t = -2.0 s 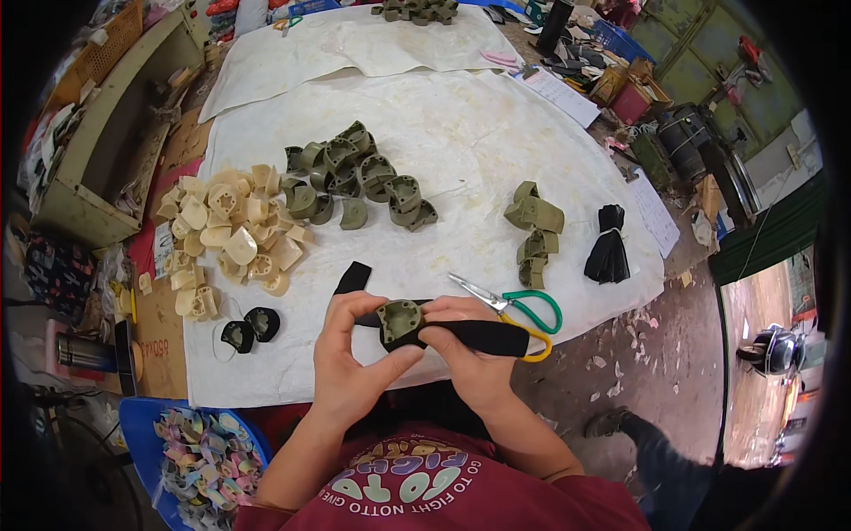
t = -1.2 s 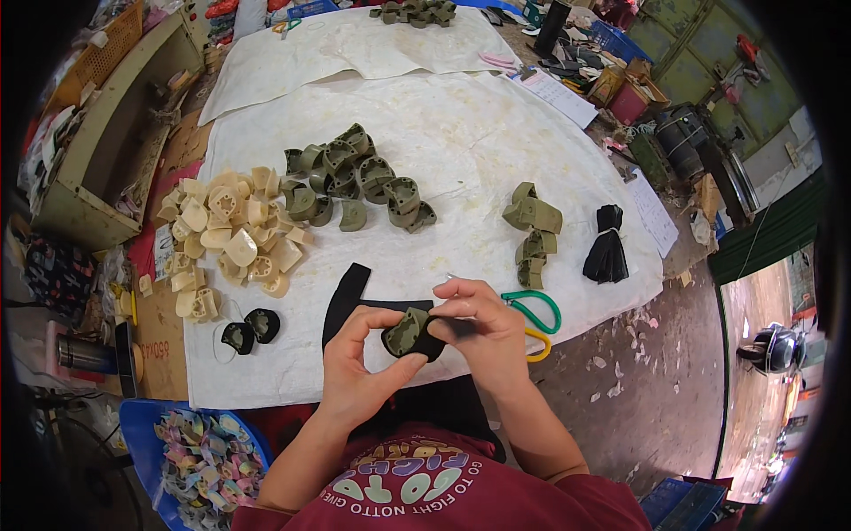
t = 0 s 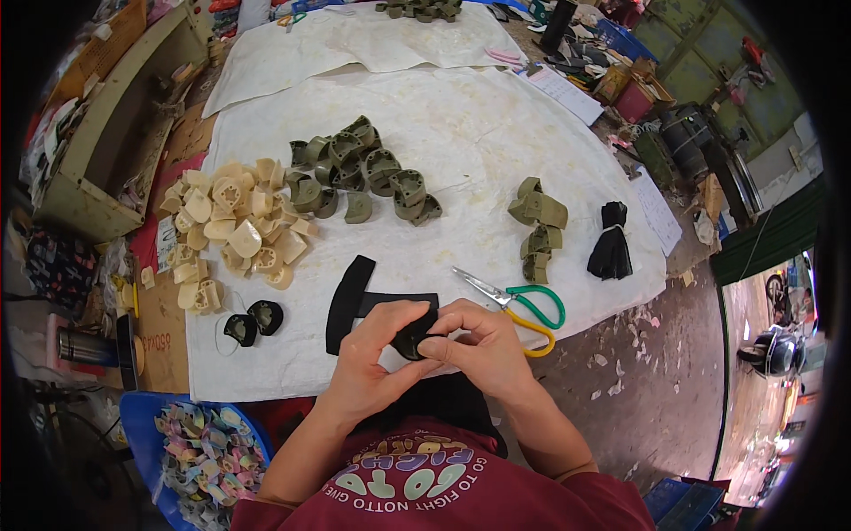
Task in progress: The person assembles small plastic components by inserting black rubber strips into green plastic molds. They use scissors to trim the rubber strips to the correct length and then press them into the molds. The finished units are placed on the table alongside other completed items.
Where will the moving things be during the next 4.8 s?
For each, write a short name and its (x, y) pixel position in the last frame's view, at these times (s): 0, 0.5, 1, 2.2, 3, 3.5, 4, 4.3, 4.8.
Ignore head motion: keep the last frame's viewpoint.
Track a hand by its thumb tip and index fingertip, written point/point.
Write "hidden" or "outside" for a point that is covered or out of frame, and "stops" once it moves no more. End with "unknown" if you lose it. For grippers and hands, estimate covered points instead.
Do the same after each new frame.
green plastic heel mold: (414, 342) (425, 343) (424, 350) (444, 364) (429, 356) (436, 361) (433, 355) (431, 354) (436, 364)
black rubber strip: (418, 332) (428, 338) (428, 346) (445, 353) (430, 351) (436, 358) (434, 351) (432, 352) (436, 361)
scissors with green and yellow handles: (507, 300) (504, 299) (523, 360) (508, 298) stops
left hand: (421, 357)/(422, 309) (423, 344)/(433, 335) (425, 347)/(435, 350) (455, 392)/(461, 344) (435, 378)/(440, 330) (438, 381)/(451, 336) (441, 381)/(440, 331) (428, 376)/(433, 333) (427, 381)/(435, 343)
right hand: (428, 351)/(433, 338) (528, 340)/(529, 300) (528, 396)/(527, 359) (522, 333)/(537, 308) (441, 376)/(452, 364) (441, 374)/(450, 368) (444, 370)/(460, 363) (445, 378)/(461, 371) (440, 373)/(436, 342)

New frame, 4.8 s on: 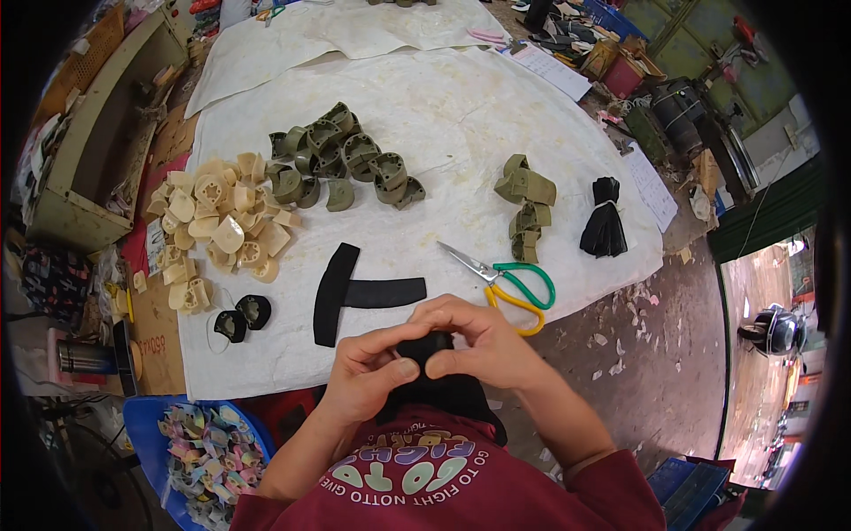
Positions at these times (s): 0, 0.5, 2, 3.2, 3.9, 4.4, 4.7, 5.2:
green plastic heel mold: (424, 350) (419, 343) (404, 314) (395, 297) (384, 313) (380, 330) (363, 324) (360, 315)
black rubber strip: (424, 348) (411, 343) (406, 313) (386, 302) (391, 330) (385, 345) (371, 338) (368, 326)
left hand: (416, 369)/(423, 330) (397, 334)/(409, 307) (418, 340)/(390, 270) (413, 327)/(374, 267) (333, 306)/(372, 258) (337, 307)/(353, 259) (309, 300)/(338, 259) (338, 292)/(356, 270)
right hand: (428, 360)/(422, 329) (420, 335)/(415, 304) (419, 275)/(394, 281) (406, 287)/(401, 259) (379, 350)/(382, 262) (371, 362)/(353, 300) (367, 342)/(350, 290) (379, 312)/(362, 285)

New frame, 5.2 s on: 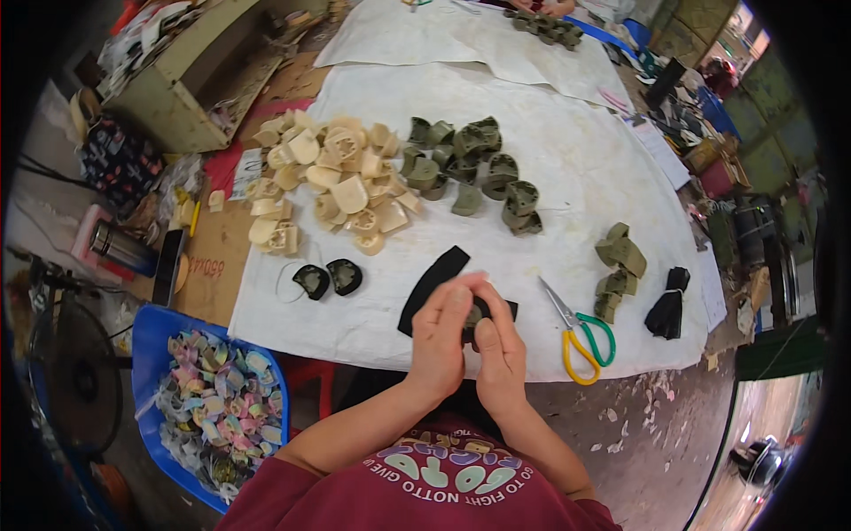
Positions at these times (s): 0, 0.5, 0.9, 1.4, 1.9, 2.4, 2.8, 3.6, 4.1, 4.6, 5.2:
green plastic heel mold: (472, 317) (344, 286) (349, 292) stops
black rubber strip: (471, 329) (401, 312) (357, 300) stops
black rubber strip: hidden hidden hidden hidden (470, 275) (502, 308) (530, 301) (607, 345) (632, 368) (588, 360) (546, 346)
black rubber strip: (427, 285) (427, 285) (438, 279) (444, 280) (459, 285) (489, 323) (487, 311) (455, 292) stops
green plastic heel mold: (606, 307) (606, 307) (606, 307) (606, 307) (606, 307) (606, 307) (606, 307) (606, 307) (600, 299) (528, 246) (469, 233)
green plastic heel mold: (610, 287) (610, 287) (610, 287) (610, 287) (610, 287) (610, 287) (610, 287) (610, 287) (610, 287) (555, 250) (498, 235)
green plastic heel mold: (625, 283) (625, 283) (625, 283) (625, 283) (625, 283) (625, 283) (625, 283) (625, 283) (625, 283) (578, 262) (515, 238)
green plastic heel mold: (629, 259) (629, 259) (629, 259) (629, 259) (629, 259) (629, 259) (629, 259) (629, 259) (629, 259) (589, 258) (600, 273)
left hand: (457, 289)/(473, 274) (370, 288)/(371, 267) (432, 292)/(420, 271) (429, 285)/(431, 270) (457, 288)/(465, 274) (494, 309)/(504, 300) (480, 281)/(480, 284) (588, 353)/(595, 350) (600, 312)/(604, 277) (502, 262)/(535, 234) (473, 245)/(492, 223)
right hand: (483, 320)/(473, 291) (488, 309)/(494, 286) (453, 310)/(458, 286) (460, 286)/(456, 285) (469, 280)/(463, 283) (515, 300)/(506, 307) (540, 321)/(535, 323) (608, 354)/(615, 337) (645, 366)/(644, 359) (598, 351)/(597, 344) (548, 339)/(548, 330)

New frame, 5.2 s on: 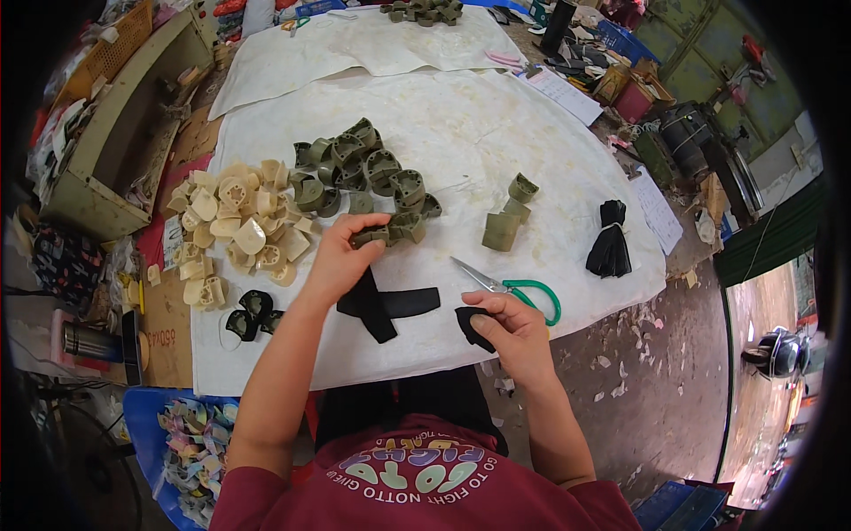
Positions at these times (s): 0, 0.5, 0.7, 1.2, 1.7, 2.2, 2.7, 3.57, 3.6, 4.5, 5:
black rubber strip: (475, 325) (423, 280) (436, 266) (398, 330) (403, 328) (405, 330) (412, 331) (457, 311) (462, 307) (463, 311) (456, 305)
green plastic heel mold: (370, 238) (381, 245) (350, 240) (374, 308) (378, 312) (380, 312) (381, 314) (398, 329) (401, 330) (403, 320) (409, 324)
left hand: (378, 248)/(390, 221) (385, 256)/(388, 212) (361, 255)/(359, 217) (361, 312)/(364, 264) (379, 363)/(372, 266) (381, 361)/(370, 261) (382, 362)/(371, 262) (413, 352)/(350, 264) (416, 355)/(353, 266) (417, 350)/(392, 302) (417, 358)/(400, 289)
right hand: (475, 318)/(472, 309) (423, 283)/(424, 275) (434, 269)/(434, 263) (410, 329)/(399, 279) (416, 326)/(407, 282) (417, 327)/(409, 286) (419, 333)/(410, 289) (441, 326)/(425, 310) (444, 324)/(428, 309) (434, 314)/(439, 294) (441, 318)/(441, 302)

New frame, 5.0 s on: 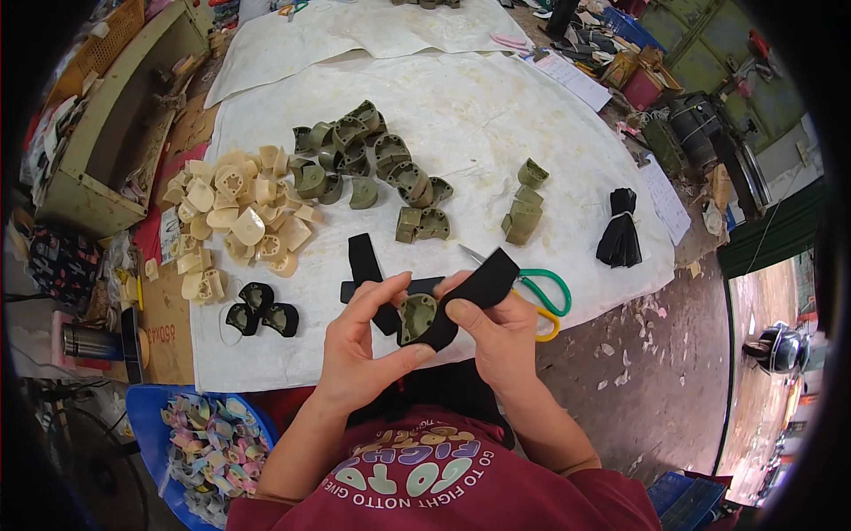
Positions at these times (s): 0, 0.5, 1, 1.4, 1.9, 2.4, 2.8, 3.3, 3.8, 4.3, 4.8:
scissors with green and yellow handles: (516, 281) (516, 281) (516, 281) (516, 281) (516, 281) (516, 281) (516, 281) (511, 282) (520, 282) (525, 387) (523, 407)
black rubber strip: (468, 297) (462, 308) (447, 329) (445, 329) (434, 332) (436, 333) (422, 332) (416, 330) (437, 338) (478, 353) (477, 362)
green plastic heel mold: (419, 319) (417, 333) (410, 326) (416, 343) (412, 337) (413, 344) (420, 341) (412, 338) (431, 344) (470, 356) (469, 365)
left hand: (427, 353)/(409, 281) (421, 372)/(417, 304) (425, 355)/(409, 315) (430, 372)/(425, 322) (431, 356)/(425, 303) (433, 364)/(429, 313) (430, 362)/(433, 299) (421, 346)/(432, 328) (440, 336)/(441, 340) (480, 361)/(485, 363) (484, 375)/(492, 371)
right hand: (453, 311)/(452, 294) (449, 316)/(442, 299) (435, 320)/(437, 301) (440, 320)/(435, 308) (440, 335)/(443, 318) (441, 334)/(442, 320) (431, 353)/(439, 340) (521, 333)/(533, 289) (541, 326)/(535, 279) (521, 442)/(532, 369) (520, 443)/(529, 400)

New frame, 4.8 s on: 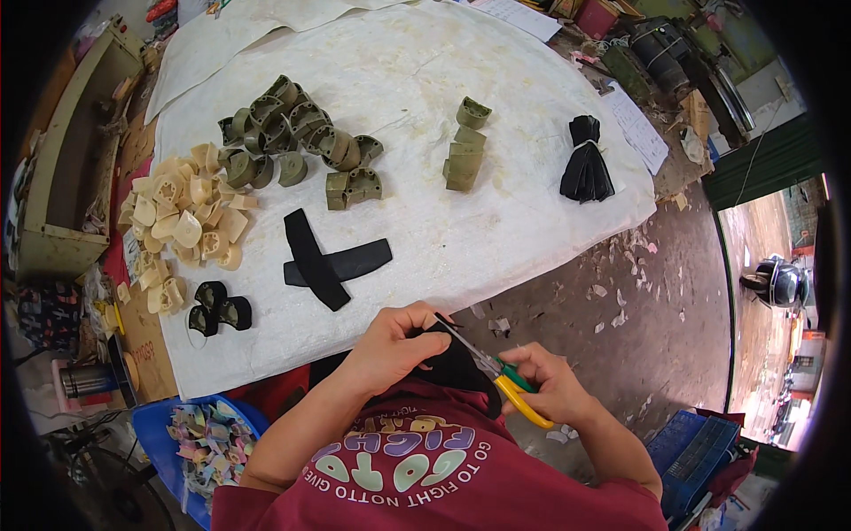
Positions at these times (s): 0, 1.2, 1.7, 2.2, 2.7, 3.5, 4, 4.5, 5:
scissors with green and yellow handles: (496, 369) (464, 224) stops
black rubber strip: (433, 327) (370, 309) (361, 307) (339, 325) (328, 308) (328, 312) (329, 316) (313, 314) (316, 274)
green plastic heel mold: (425, 331) (369, 316) (361, 313) (348, 328) (320, 292) (331, 311) (332, 316) (325, 300) (321, 285)
left hand: (443, 340)/(453, 334) (380, 339)/(370, 291) (363, 343)/(351, 286) (317, 314)/(332, 284) (338, 310)/(311, 255) (359, 332)/(291, 256) (348, 341)/(287, 258) (324, 337)/(284, 256) (330, 301)/(306, 257)
right hand: (500, 408)/(505, 359) (378, 338)/(391, 322) (371, 327)/(382, 293) (351, 314)/(335, 291) (329, 298)/(318, 263) (320, 284)/(309, 275) (329, 291)/(311, 273) (320, 316)/(305, 263) (343, 285)/(325, 253)

